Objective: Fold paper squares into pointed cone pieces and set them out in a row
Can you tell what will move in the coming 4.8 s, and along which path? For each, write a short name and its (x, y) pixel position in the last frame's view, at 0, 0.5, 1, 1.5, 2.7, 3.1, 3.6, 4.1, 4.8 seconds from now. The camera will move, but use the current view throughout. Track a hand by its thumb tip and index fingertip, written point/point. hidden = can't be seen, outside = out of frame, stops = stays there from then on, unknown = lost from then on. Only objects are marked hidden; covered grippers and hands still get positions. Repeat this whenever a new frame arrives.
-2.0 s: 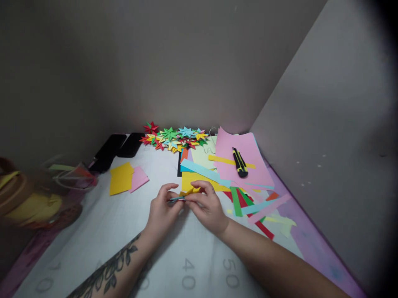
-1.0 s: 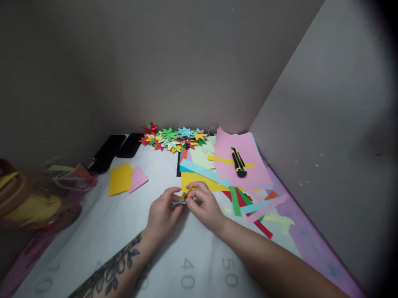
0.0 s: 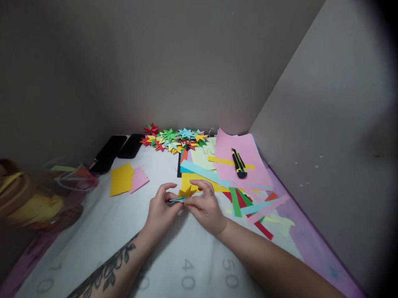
left hand: (180, 202)/(175, 187) (187, 204)/(181, 190) (185, 197)/(175, 186) (185, 200)/(178, 188) (180, 203)/(179, 191) (181, 205)/(182, 192) (182, 204)/(179, 189) (182, 206)/(181, 191) (181, 202)/(175, 187)
right hand: (188, 201)/(184, 205) (188, 200)/(190, 201) (188, 198)/(193, 184) (192, 198)/(192, 193) (191, 199)/(188, 203) (191, 199)/(191, 202) (189, 202)/(187, 204) (191, 199)/(191, 203) (189, 201)/(185, 202)

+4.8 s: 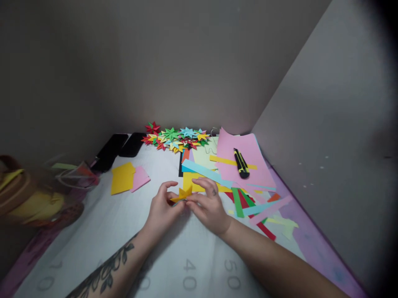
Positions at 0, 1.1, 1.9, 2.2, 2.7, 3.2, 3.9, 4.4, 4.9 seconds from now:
left hand: (183, 201)/(177, 186) (192, 204)/(184, 188) (187, 196)/(175, 181) (183, 200)/(176, 185) (184, 201)/(178, 186) (182, 203)/(179, 188) (183, 201)/(177, 186) (188, 204)/(181, 188) (192, 206)/(182, 187)
right hand: (191, 200)/(187, 201) (190, 199)/(195, 188) (194, 196)/(194, 187) (191, 200)/(188, 202) (191, 200)/(186, 200) (193, 198)/(190, 203) (189, 200)/(188, 201) (190, 198)/(192, 195) (191, 195)/(195, 184)

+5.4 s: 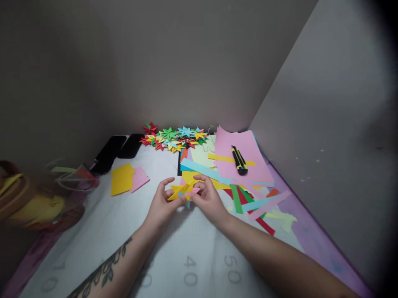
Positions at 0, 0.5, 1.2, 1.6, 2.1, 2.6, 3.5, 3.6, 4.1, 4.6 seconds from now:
left hand: (187, 195)/(176, 180) (185, 199)/(176, 183) (184, 200)/(177, 184) (184, 202)/(180, 187) (181, 202)/(191, 197) (179, 201)/(187, 196) (180, 197)/(182, 196) (180, 198)/(182, 198) (181, 200)/(185, 201) (186, 200)/(182, 188)
right hand: (189, 194)/(194, 180) (191, 198)/(189, 197) (190, 198)/(186, 198) (189, 201)/(187, 202) (192, 198)/(188, 201) (191, 198)/(187, 201) (194, 196)/(185, 195) (194, 196)/(184, 195) (190, 196)/(185, 198) (190, 195)/(190, 197)

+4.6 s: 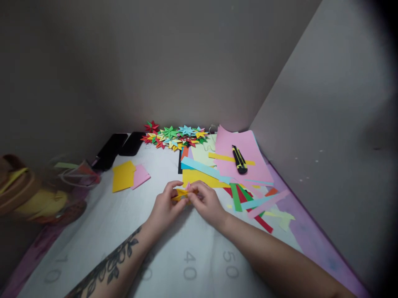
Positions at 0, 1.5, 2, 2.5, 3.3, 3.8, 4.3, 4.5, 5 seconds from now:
yellow, pink and blue paper star: (185, 193) (185, 193) (185, 193) (187, 185) (184, 192) (183, 196) (180, 191) (181, 190) (170, 166)
left hand: (186, 198)/(182, 186) (185, 189)/(180, 183) (186, 191)/(180, 185) (172, 179)/(178, 179) (181, 195)/(177, 181) (181, 195)/(178, 185) (174, 188)/(171, 181) (177, 189)/(175, 182) (157, 174)/(156, 171)
right hand: (190, 193)/(190, 195) (189, 190)/(195, 178) (187, 190)/(193, 180) (198, 190)/(195, 195) (190, 196)/(191, 185) (189, 198)/(190, 187) (188, 191)/(189, 187) (188, 188)/(192, 191) (172, 163)/(180, 168)

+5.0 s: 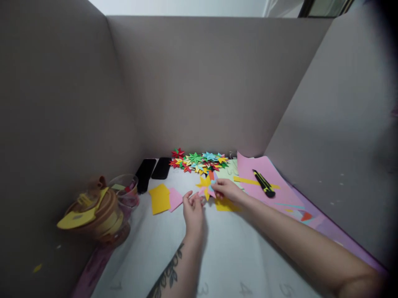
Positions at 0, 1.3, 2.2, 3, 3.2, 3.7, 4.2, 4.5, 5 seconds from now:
yellow, pink and blue paper star: (206, 187) (211, 155) stops
pink paper square: hidden (175, 195) (221, 217) (224, 217) (224, 219) (229, 219) (230, 216) (227, 226) (231, 221)
pink paper square: hidden hidden hidden hidden hidden (225, 221) (184, 198) (209, 206) (195, 193)
left hand: (197, 194)/(193, 192) (178, 201)/(174, 195) (215, 212)/(205, 208) (215, 214)/(206, 212) (216, 213)/(207, 212) (223, 219)/(216, 212) (190, 197)/(180, 190) (224, 223)/(224, 216) (210, 214)/(204, 199)
right hand: (208, 184)/(216, 189) (230, 221)/(225, 224) (226, 222)/(223, 223) (235, 224)/(230, 210) (232, 226)/(227, 212) (233, 219)/(231, 225) (232, 212)/(238, 220) (227, 223)/(235, 231) (231, 216)/(242, 224)

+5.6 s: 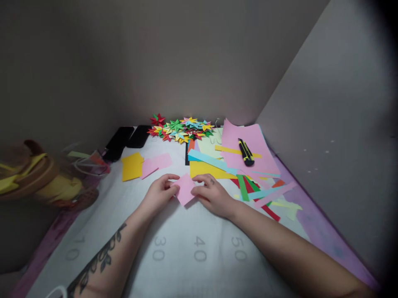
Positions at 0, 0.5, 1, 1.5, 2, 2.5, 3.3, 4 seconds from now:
pink paper square: (185, 190) (187, 196) stops
left hand: (181, 186)/(181, 180) (177, 192)/(184, 184) (179, 193)/(184, 195) (182, 197)/(185, 198) (183, 202)/(188, 195) (181, 199)/(189, 197) (181, 201)/(189, 199) (181, 201)/(190, 201)
right hand: (200, 193)/(193, 194) (194, 201)/(194, 201) (195, 193)/(191, 194) (194, 195)/(187, 193) (193, 198)/(189, 197) stops

